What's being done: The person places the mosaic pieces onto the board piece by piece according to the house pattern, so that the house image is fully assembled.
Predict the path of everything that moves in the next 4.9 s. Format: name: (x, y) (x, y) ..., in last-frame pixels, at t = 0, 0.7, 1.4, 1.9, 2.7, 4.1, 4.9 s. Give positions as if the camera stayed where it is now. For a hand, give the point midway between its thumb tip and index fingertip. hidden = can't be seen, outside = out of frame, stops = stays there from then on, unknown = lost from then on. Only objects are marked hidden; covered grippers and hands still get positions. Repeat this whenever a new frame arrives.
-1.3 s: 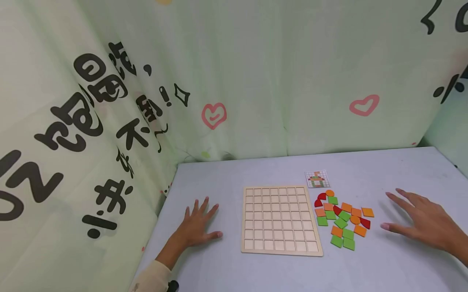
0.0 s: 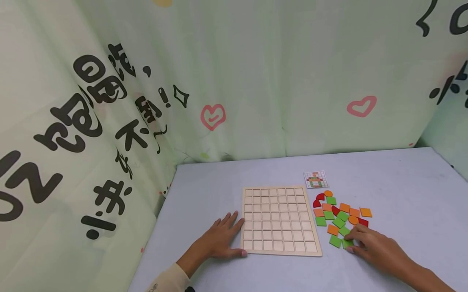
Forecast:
green square tile: (347, 243) (348, 242) (337, 239) (316, 239) (288, 236) (261, 244) (258, 245)
right hand: (349, 245) (348, 243) (339, 240) (319, 240) (292, 234) (267, 242) (263, 243)

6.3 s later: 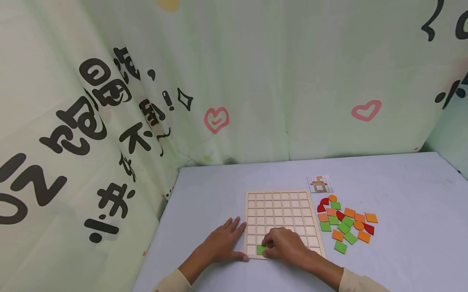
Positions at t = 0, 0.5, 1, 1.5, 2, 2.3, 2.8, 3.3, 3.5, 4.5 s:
green square tile: (341, 247) (341, 247) (341, 247) (341, 247) (341, 247) (341, 247) (339, 246) (339, 245) (336, 245) (300, 236)
right hand: (267, 247) (269, 247) (296, 240) (332, 241) (338, 242) (338, 244) (337, 247) (338, 245) (337, 244) (303, 236)

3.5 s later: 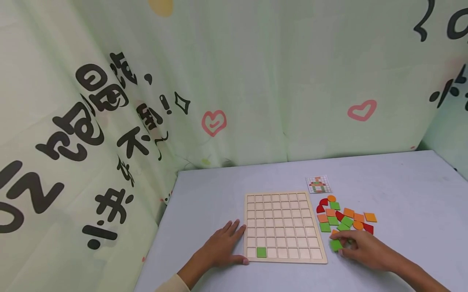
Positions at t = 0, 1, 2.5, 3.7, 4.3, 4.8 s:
green square tile: (336, 245) (300, 238) (264, 240) (261, 241) stops
right hand: (337, 245) (303, 238) (270, 239) (267, 241) (266, 240) (284, 232)

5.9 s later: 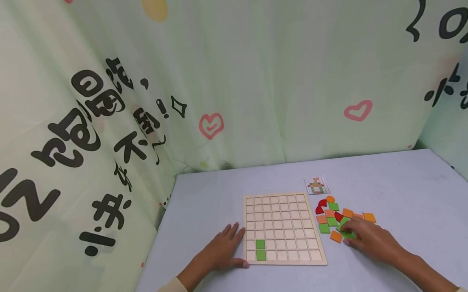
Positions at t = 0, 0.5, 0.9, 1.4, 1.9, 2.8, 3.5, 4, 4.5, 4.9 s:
green square tile: (350, 236) (350, 236) (352, 236) (351, 236) (350, 238) (342, 241) (323, 236) (307, 234) (291, 235) (281, 234)
right hand: (345, 237) (351, 237) (351, 237) (348, 238) (347, 240) (344, 242) (325, 236) (311, 233) (295, 234) (285, 234)

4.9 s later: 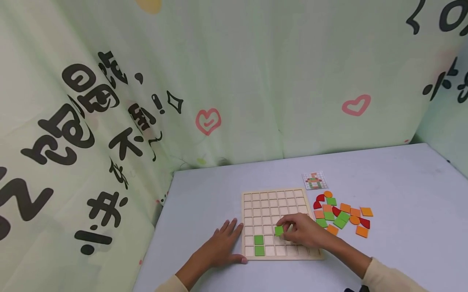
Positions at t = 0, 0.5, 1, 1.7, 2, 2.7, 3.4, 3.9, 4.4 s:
green square tile: (279, 230) (267, 229) (260, 229) stops
right hand: (283, 230) (273, 227) (265, 228) (263, 228) (264, 228) (266, 227) (302, 220) (334, 214) (344, 215)

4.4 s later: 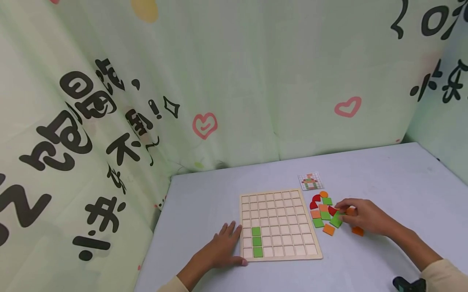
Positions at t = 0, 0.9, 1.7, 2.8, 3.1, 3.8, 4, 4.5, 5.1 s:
orange square tile: (329, 230) (329, 230) (329, 230) (328, 230) (328, 230) (324, 227) (319, 229) (303, 236) (288, 240)
right hand: (340, 213) (345, 215) (340, 221) (329, 230) (327, 230) (322, 228) (318, 230) (305, 235) (291, 240)

